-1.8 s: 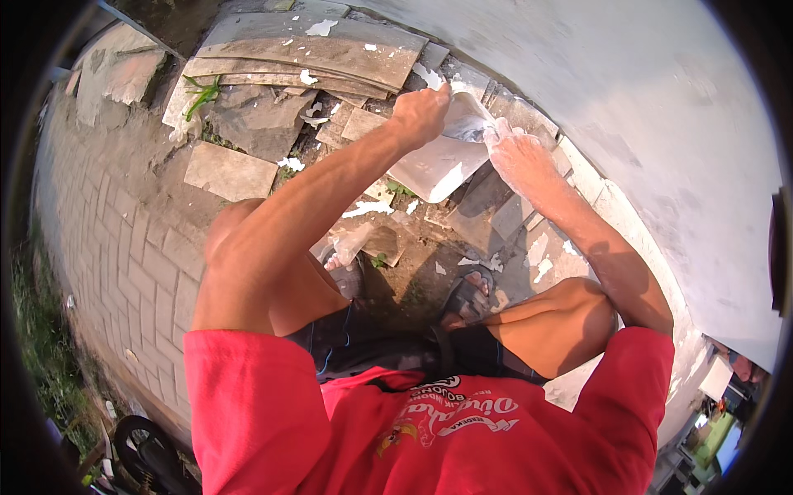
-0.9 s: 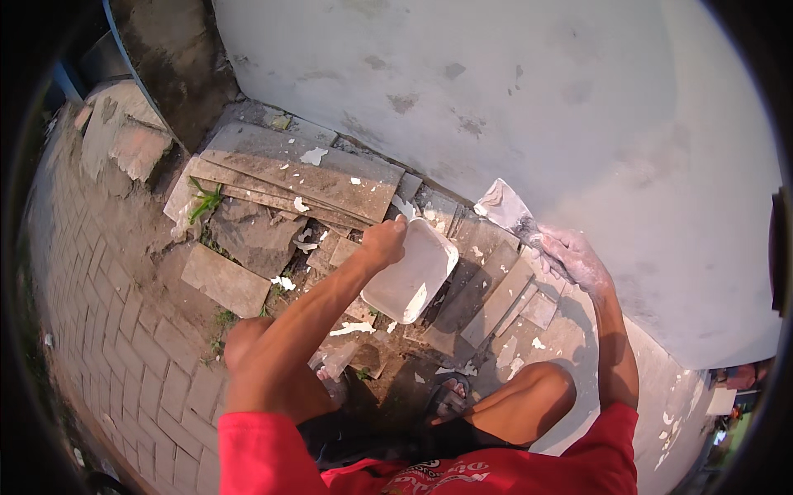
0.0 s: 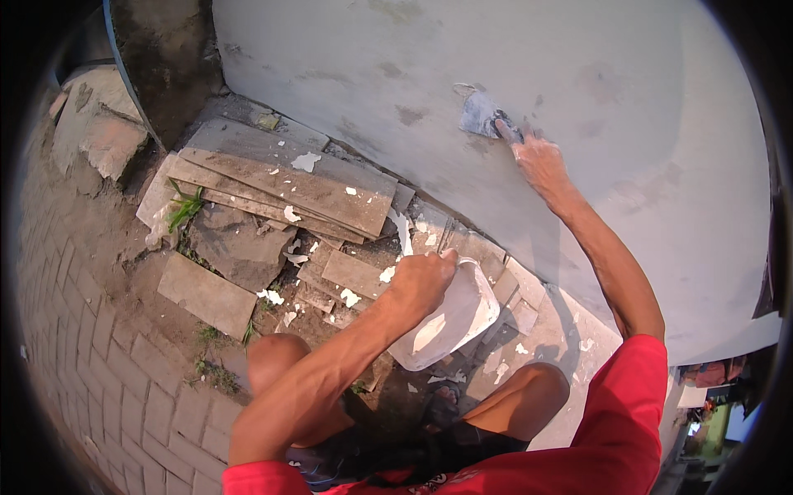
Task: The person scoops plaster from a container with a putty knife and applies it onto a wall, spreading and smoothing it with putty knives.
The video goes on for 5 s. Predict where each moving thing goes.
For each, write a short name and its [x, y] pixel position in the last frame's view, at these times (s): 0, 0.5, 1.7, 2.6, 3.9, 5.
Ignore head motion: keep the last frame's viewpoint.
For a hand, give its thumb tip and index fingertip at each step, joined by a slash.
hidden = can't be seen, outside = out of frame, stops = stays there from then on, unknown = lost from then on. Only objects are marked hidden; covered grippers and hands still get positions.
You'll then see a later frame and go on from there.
white plastic plaster container: [446, 316] [423, 327] [421, 327] [413, 321] [410, 327] [407, 323]
putty knife with handle: [488, 120] [489, 130] [531, 119] [583, 158] [571, 125] [533, 140]
left hand: [432, 276]/[441, 261] [412, 284]/[425, 265] [412, 282]/[426, 267] [404, 279]/[416, 264] stops
right hand: [526, 146]/[501, 118] [509, 178]/[496, 135] [552, 150]/[553, 118] [586, 198]/[595, 165] [555, 160]/[570, 130] [551, 180]/[539, 147]

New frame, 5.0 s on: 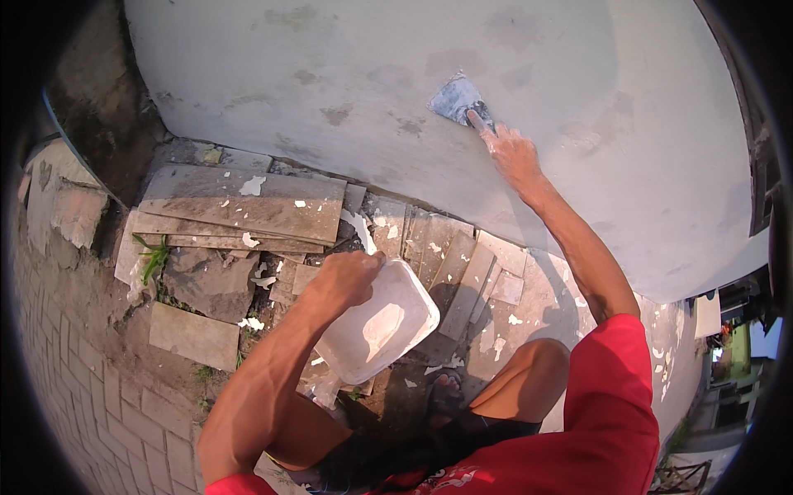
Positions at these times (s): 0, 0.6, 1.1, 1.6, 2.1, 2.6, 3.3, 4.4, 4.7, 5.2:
white plastic plaster container: [378, 322] [381, 326] [375, 328] [358, 333] [367, 330] [367, 329] [367, 327] [450, 291] [442, 305] [442, 305]
putty knife with handle: [467, 108] [484, 92] [481, 87] [425, 169] [430, 132] [455, 189] [513, 173] [494, 247] [493, 260] [496, 253]
flat rectangular metal scraper: hidden hidden hidden hidden hidden hidden hidden hidden [405, 291] [420, 284]
left hand: [361, 279]/[372, 264] [363, 284]/[377, 269] [358, 283]/[371, 267] [353, 281]/[366, 267] [363, 284]/[366, 274] [360, 283]/[368, 272] [356, 279]/[365, 265] [414, 289]/[405, 292] [408, 300]/[386, 298] [417, 291]/[406, 285]
right hand: [497, 143]/[474, 113] [465, 133]/[474, 96] [456, 132]/[468, 100] [444, 198]/[432, 168] [466, 156]/[435, 133] [478, 208]/[466, 176] [529, 192]/[528, 207] [521, 263]/[514, 257] [519, 273]/[514, 270] [520, 271]/[514, 266]

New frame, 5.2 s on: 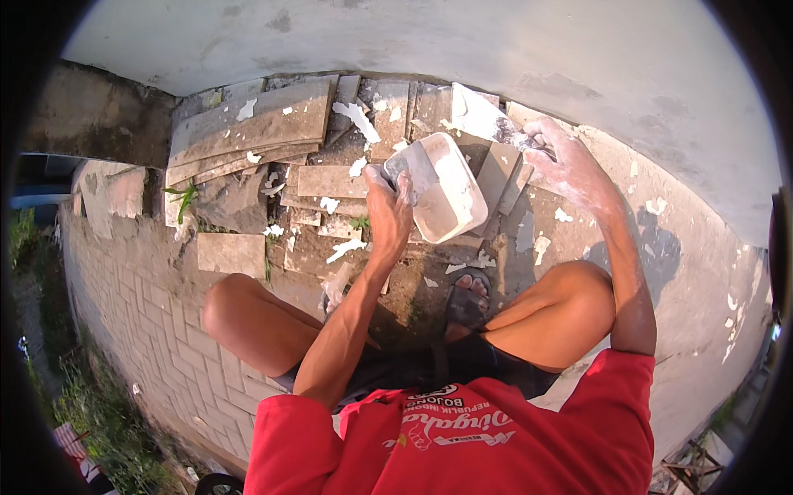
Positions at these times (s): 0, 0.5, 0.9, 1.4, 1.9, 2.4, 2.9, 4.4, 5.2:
putty knife with handle: [493, 124] [499, 118] [480, 170] [494, 153] [485, 177] [461, 155] [440, 166] outside [294, 37]
flat rectangular metal scraper: [411, 171] [402, 157] [404, 166] [391, 178] [399, 197] [381, 172] [374, 170] [182, 31] [284, 64]
left hand: [408, 179]/[395, 173] [389, 169]/[389, 155] [387, 173]/[389, 161] [372, 183]/[378, 173] [380, 199]/[382, 177] [357, 185]/[352, 164] [359, 194]/[347, 182] [220, 108]/[168, 91] [282, 99]/[257, 79]
right hand: [528, 149]/[527, 142] [523, 158]/[517, 145] [510, 183]/[516, 199] [520, 165]/[521, 177] [507, 190]/[515, 202] [513, 169]/[484, 142] [481, 185]/[474, 195] [319, 23]/[331, 19] [298, 43]/[301, 50]

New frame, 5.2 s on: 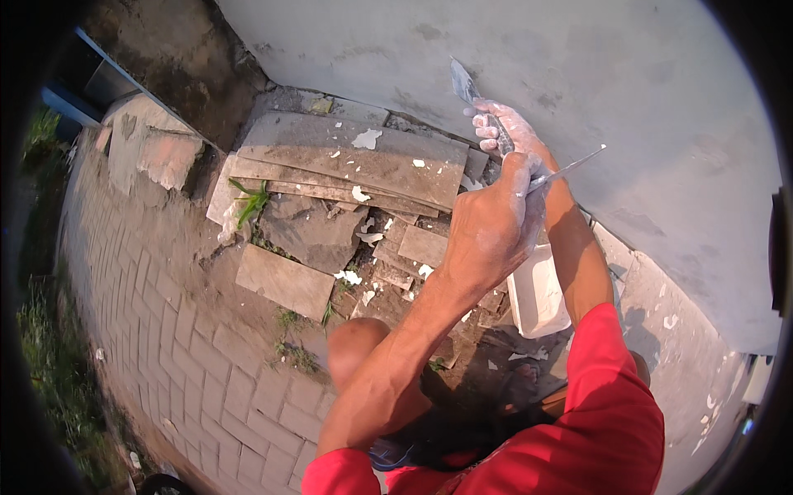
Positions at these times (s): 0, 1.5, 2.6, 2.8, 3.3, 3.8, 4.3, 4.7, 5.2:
putty knife with handle: [472, 95] [592, 187] [442, 89] [422, 65] [436, 69] [452, 51] [617, 100] [668, 193] [594, 181]
flat rectangular metal scraper: [564, 170] [547, 192] [555, 158] [549, 164] [514, 157] [491, 143] [523, 162] [526, 178] [546, 192]
left hand: [534, 193]/[529, 162] [531, 190]/[521, 174] [506, 177]/[485, 154] [513, 186]/[500, 162] [495, 173]/[473, 156] [472, 152]/[448, 142] [506, 162]/[488, 153] [503, 171]/[500, 167] [522, 190]/[512, 177]
right hand: [476, 105]/[471, 112] [616, 235]/[612, 201] [454, 117]/[448, 118] [422, 73]/[410, 84] [457, 79]/[437, 96] [465, 55]/[449, 70] [646, 123]/[619, 129] [676, 238]/[671, 218] [621, 224]/[616, 195]

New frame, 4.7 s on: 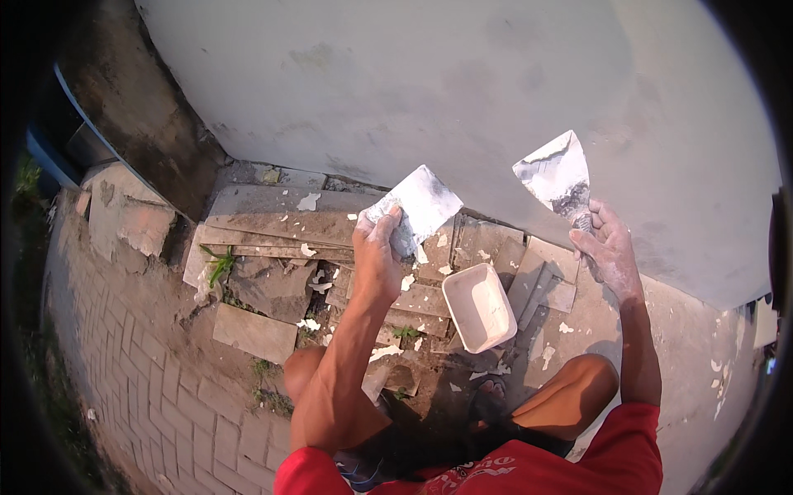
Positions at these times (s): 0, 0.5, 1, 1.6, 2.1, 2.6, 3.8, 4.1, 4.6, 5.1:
putty knife with handle: [563, 186] [490, 198] [486, 210] [357, 153] [453, 137] [354, 158] [571, 172] [517, 196] [518, 222] [514, 210]
flat rectangular metal scraper: [415, 209] [430, 216] [412, 222] [438, 208] [445, 207] [428, 197] [415, 215] [443, 225] [438, 215] [430, 222]
left hand: [394, 208]/[393, 205] [407, 218]/[401, 211] [390, 238]/[391, 225] [420, 236]/[414, 208] [423, 233]/[413, 204] [409, 220]/[398, 195] [402, 212]/[395, 211] [422, 222]/[425, 213] [421, 216]/[414, 207] [406, 216]/[402, 213]
right hand: [579, 222]/[575, 207] [528, 228]/[512, 203] [509, 239]/[489, 234] [368, 170]/[374, 181] [469, 154]/[470, 166] [357, 174]/[357, 176] [578, 207]/[570, 192] [544, 238]/[543, 204] [551, 249]/[545, 222] [540, 243]/[517, 230]

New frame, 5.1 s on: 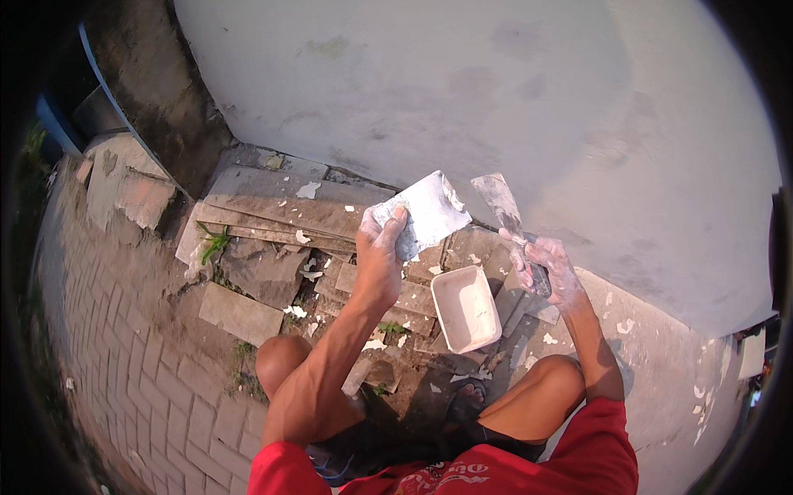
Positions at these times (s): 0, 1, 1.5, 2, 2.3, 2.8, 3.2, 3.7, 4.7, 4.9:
putty knife with handle: [506, 213] [467, 227] [453, 167] [375, 147] [437, 155] [365, 147] [399, 141] [489, 150] [492, 243] [464, 244]
flat rectangular metal scraper: [423, 215] [416, 211] [437, 212] [439, 198] [435, 194] [414, 185] [425, 189] [433, 202] [287, 178] [233, 178]
left hand: [400, 208]/[396, 205] [401, 230]/[396, 222] [412, 235]/[399, 219] [423, 217]/[412, 205] [417, 205]/[408, 200] [402, 194]/[393, 190] [413, 195]/[401, 192] [419, 204]/[410, 204] [250, 192]/[271, 164] [201, 206]/[213, 179]
right hand: [529, 246]/[507, 233] [505, 265]/[489, 238] [465, 205]/[467, 182] [383, 169]/[385, 172] [446, 178]/[442, 179] [372, 165]/[374, 169] [414, 159]/[416, 165] [515, 172]/[507, 166] [499, 269]/[494, 269] [474, 262]/[469, 264]

